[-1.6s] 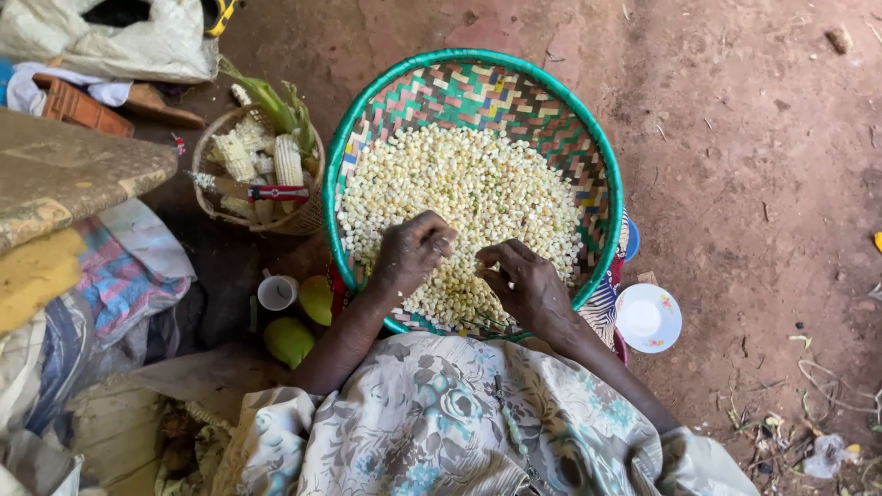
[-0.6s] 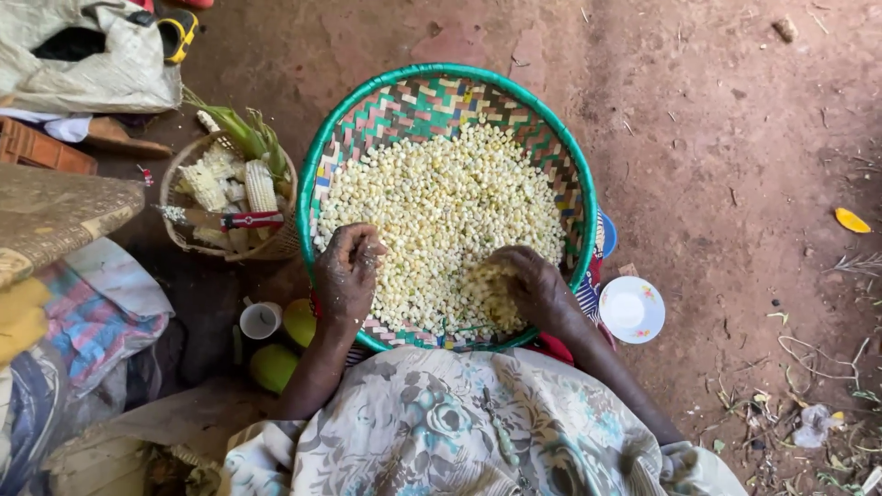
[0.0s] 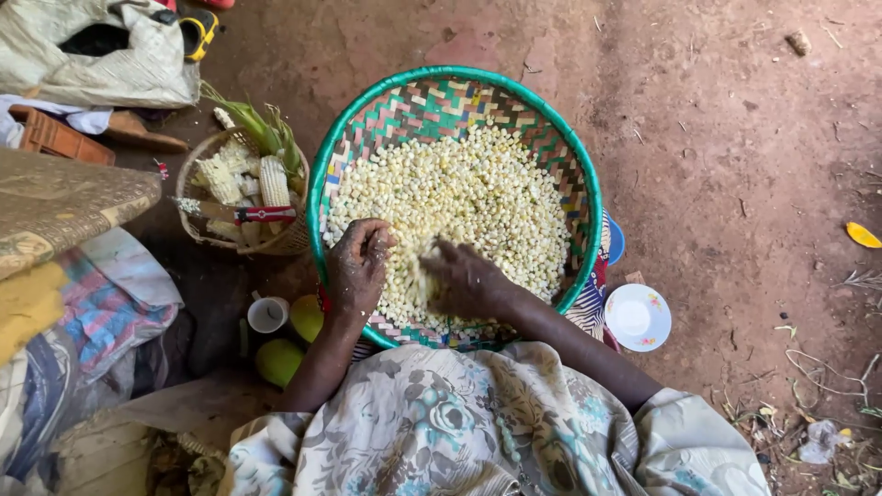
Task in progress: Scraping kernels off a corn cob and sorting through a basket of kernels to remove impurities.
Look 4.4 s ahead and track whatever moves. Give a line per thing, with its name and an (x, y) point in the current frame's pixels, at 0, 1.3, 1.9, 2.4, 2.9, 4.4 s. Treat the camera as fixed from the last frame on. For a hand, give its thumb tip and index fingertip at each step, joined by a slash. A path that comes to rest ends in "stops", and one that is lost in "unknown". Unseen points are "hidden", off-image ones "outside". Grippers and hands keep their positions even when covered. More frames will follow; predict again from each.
left hand: (377, 229)/(387, 227) (337, 241)/(351, 239) (351, 239)/(362, 237) (399, 247)/(404, 243) (398, 244)/(401, 248) (296, 333)/(304, 345)
right hand: (433, 306)/(417, 255) (461, 246)/(455, 244) (482, 236)/(481, 236) (470, 265)/(468, 265) (493, 257)/(489, 259) (447, 187)/(453, 160)

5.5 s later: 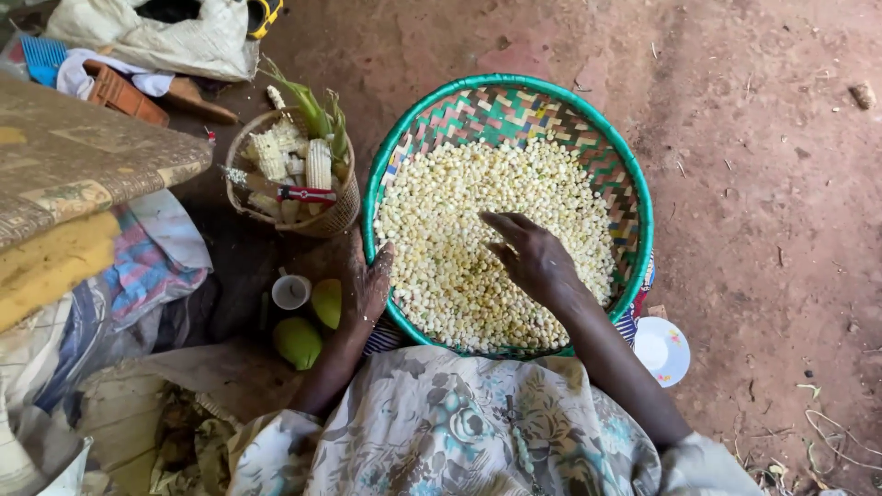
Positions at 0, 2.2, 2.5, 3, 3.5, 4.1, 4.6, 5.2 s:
right hand: (490, 250)/(480, 218) (736, 293)/(741, 287) (627, 342)/(647, 331) (686, 339)/(697, 326) (479, 269)/(491, 266) (466, 262)/(469, 261) (477, 247)/(475, 248) (465, 255)/(461, 254)

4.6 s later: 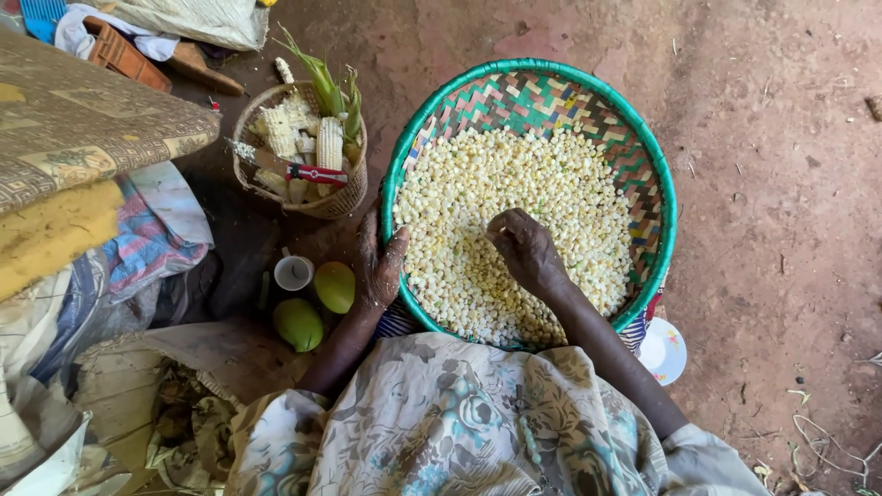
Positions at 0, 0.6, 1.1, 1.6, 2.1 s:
right hand: (489, 234)/(487, 236) (475, 242)/(471, 241) (448, 253)/(447, 255) (419, 268)/(424, 270) (698, 290)/(730, 278)

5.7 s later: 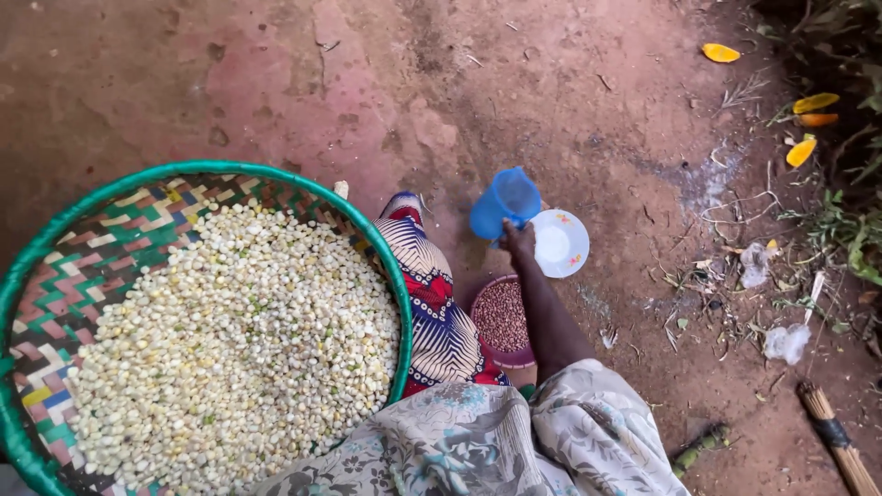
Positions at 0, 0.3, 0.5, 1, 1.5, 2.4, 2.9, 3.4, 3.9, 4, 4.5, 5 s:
green-rimmed woven basket of corn kernels: hidden (212, 347) (235, 329) (217, 331) (142, 388) (168, 380) (172, 377) (179, 367) (206, 344) (211, 341) (223, 332) (206, 343)
blue plastic jug: (504, 204) (535, 166) (442, 189) stops
right hand: (503, 216)/(515, 223) (514, 192)/(535, 186) (494, 213)/(507, 201) (340, 299)/(327, 302) (252, 343)/(253, 342) (220, 360)/(221, 360) (196, 386)/(198, 389) (184, 428)/(179, 426) (464, 270)/(438, 199) (483, 275)/(503, 207) (251, 336)/(308, 273) (232, 491)/(195, 481)

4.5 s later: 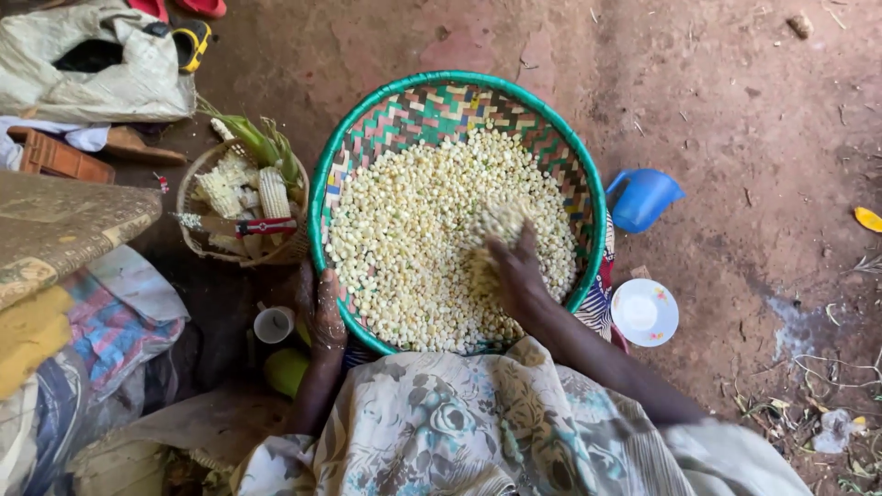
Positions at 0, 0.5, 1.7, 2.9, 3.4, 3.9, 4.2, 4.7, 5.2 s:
right hand: (488, 228)/(529, 210) (430, 330)/(406, 309) (434, 258)/(432, 261) (430, 250)/(425, 247) (425, 257)/(419, 258) (412, 232)/(405, 230) (400, 258)/(400, 252) (381, 228)/(372, 229) (380, 238)/(376, 240)

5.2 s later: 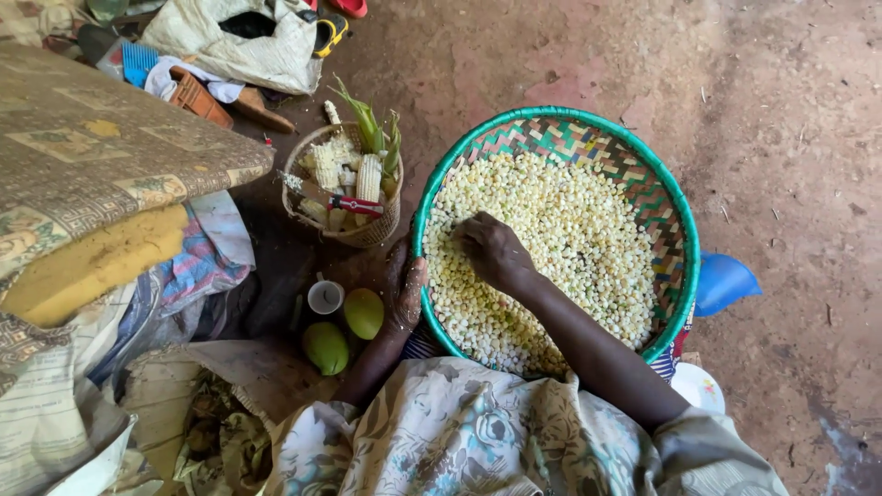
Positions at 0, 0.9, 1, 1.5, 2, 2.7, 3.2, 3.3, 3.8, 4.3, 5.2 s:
left hand: (416, 256)/(421, 240) (413, 256)/(411, 237) (410, 251)/(419, 238) (416, 262)/(418, 243) (432, 259)/(409, 224) (427, 256)/(419, 222) (424, 259)/(417, 225) (423, 263)/(415, 227) (426, 260)/(417, 225) (428, 266)/(424, 243) (463, 236)/(462, 222)
right hand: (461, 239)/(456, 240) (673, 425)/(665, 409) (616, 382)/(610, 367) (527, 326)/(530, 322) (530, 303)/(528, 304) (512, 328)/(504, 321) (555, 321)/(552, 318) (624, 336)/(621, 333) (639, 359)/(650, 343) (561, 308)/(565, 309) (620, 383)/(603, 369)

